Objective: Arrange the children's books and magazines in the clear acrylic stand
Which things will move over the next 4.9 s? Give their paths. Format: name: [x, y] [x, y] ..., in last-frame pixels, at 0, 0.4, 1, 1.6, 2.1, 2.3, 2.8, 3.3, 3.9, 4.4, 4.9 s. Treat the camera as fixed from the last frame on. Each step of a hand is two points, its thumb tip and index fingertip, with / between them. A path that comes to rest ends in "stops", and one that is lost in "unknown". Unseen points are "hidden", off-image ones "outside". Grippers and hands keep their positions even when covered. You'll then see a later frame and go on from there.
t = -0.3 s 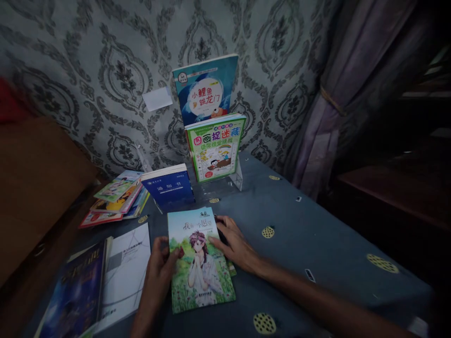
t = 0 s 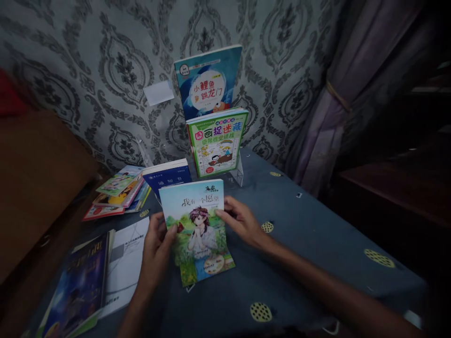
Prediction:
teal book with girl in white on cover: [197, 223] [200, 219] [221, 194] [230, 197] [225, 140] [227, 149] [230, 157] [222, 165] stops
left hand: [179, 223]/[172, 215] [180, 224]/[179, 227] [200, 201]/[199, 208] [209, 207]/[203, 217] [203, 163]/[202, 173] [205, 169]/[207, 175] [209, 172]/[210, 171] [207, 178]/[206, 180] [204, 193]/[209, 183] [194, 217]/[199, 215] [187, 226]/[193, 222]
right hand: [215, 212]/[211, 210] [221, 215]/[215, 215] [237, 193]/[234, 192] [254, 166]/[247, 180] [247, 137]/[236, 136] [244, 146]/[235, 146] [245, 157]/[238, 156] [239, 162]/[235, 160] [240, 168]/[237, 167] [216, 185]/[212, 183] [208, 190]/[212, 190]

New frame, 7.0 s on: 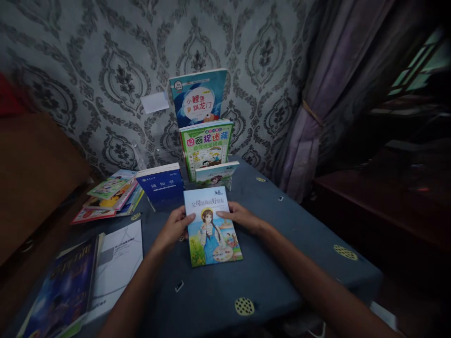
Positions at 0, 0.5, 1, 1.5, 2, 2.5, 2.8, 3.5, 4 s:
light blue book with girl in blue dress: [211, 225] [223, 169] [217, 174] [214, 173] [211, 170] [206, 179] stops
white book with gray lines: [117, 268] [117, 268] [117, 268] [117, 268] [117, 268] [117, 268] [122, 262] [124, 259] [143, 253]
left hand: [201, 215]/[199, 212] [204, 173]/[207, 169] [200, 177]/[202, 172] [196, 184]/[198, 182] [196, 186]/[197, 183] [143, 248]/[147, 241] [117, 273]/[111, 262] [112, 277]/[114, 264] [126, 270]/[122, 251]
right hand: [216, 215]/[211, 212] [228, 170]/[227, 166] [225, 170]/[225, 166] [226, 169]/[224, 165] [211, 185]/[210, 181] [209, 191]/[208, 182] [183, 217]/[185, 216] [136, 252]/[147, 251] [156, 253]/[163, 252]

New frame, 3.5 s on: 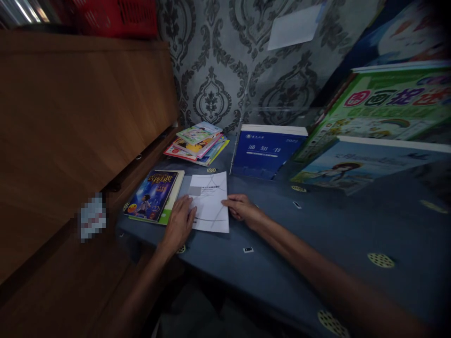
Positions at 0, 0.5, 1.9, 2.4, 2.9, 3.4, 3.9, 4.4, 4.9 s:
white book with gray lines: [207, 201] [229, 206] [385, 160] [388, 156] [379, 163] [372, 165] stops
thin gray notebook: hidden hidden [198, 203] [198, 203] [198, 203] [195, 197] [233, 218] [271, 201] [271, 200]
left hand: [194, 208]/[194, 199] [205, 210]/[203, 194] [317, 162]/[315, 165] [321, 157]/[311, 158] [304, 187]/[307, 180] [207, 210]/[204, 199] [253, 246]/[258, 229] [244, 199]/[241, 199] [225, 202]/[224, 206]
right hand: [217, 201]/[227, 206] [243, 213]/[244, 216] unknown

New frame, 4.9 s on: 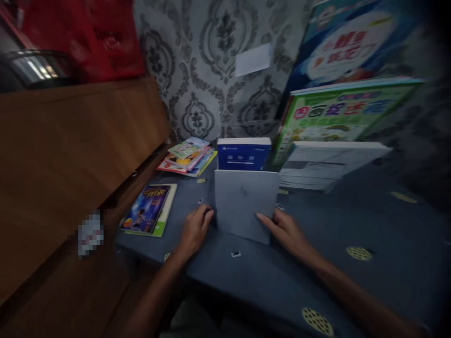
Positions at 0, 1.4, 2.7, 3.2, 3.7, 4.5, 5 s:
thin gray notebook: [245, 204] [237, 224] stops
dark blue book with gold title: [146, 208] [195, 223] [189, 237] stops
cream and green book: [165, 210] [165, 210] [151, 211] [153, 210] [151, 212] [207, 172] [328, 175]
left hand: [208, 210]/[209, 214] [180, 224]/[175, 213] [156, 209]/[154, 216] [150, 205]/[137, 212] [149, 206]/[143, 208] [186, 168]/[182, 165] [294, 179]/[289, 184]
right hand: [254, 213]/[251, 215] [206, 221]/[206, 213] [222, 225]/[222, 223] [233, 219]/[231, 218] [247, 217]/[242, 211] [240, 190]/[232, 177] [346, 183]/[343, 183]

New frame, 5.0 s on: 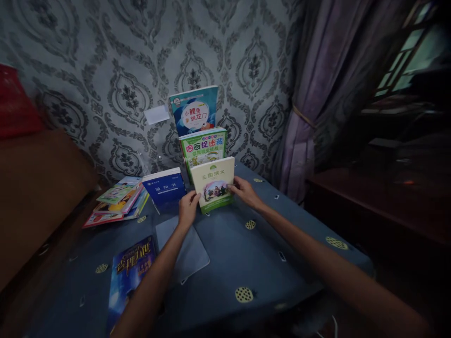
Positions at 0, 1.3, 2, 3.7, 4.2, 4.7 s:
thin gray notebook: [185, 248] [185, 248] [185, 248] [185, 233] [180, 241] [180, 241]
cream and green book: [214, 185] [116, 265] [77, 288] [80, 285] stops
left hand: [201, 193]/[202, 197] [99, 246]/[105, 248] [119, 239]/[119, 239] [160, 216]/[170, 222] [124, 282]/[118, 268] [121, 274]/[125, 271]
right hand: [226, 186]/[227, 186] [130, 251]/[138, 251] [183, 230]/[188, 224] [187, 219]/[193, 223] [176, 241]/[172, 237] [153, 270]/[152, 254]

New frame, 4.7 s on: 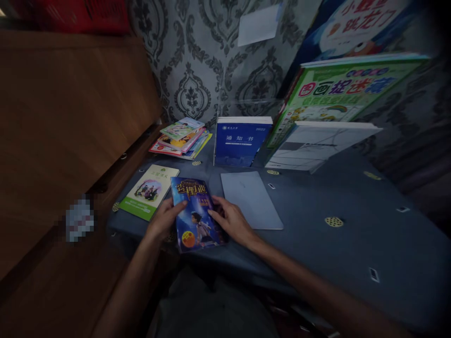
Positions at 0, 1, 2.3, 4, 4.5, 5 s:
dark blue book with gold title: [197, 214] [240, 187] [325, 136] [312, 140] [317, 141] [322, 142]
left hand: [189, 200]/[187, 199] [231, 185]/[230, 187] [295, 143]/[283, 149] [291, 158]/[282, 136] [287, 161]/[283, 137] [285, 160]/[284, 134]
right hand: [209, 209]/[207, 196] [265, 194]/[254, 190] [340, 142]/[344, 136] [318, 153]/[337, 134] [322, 156]/[342, 137] [336, 153]/[352, 138]

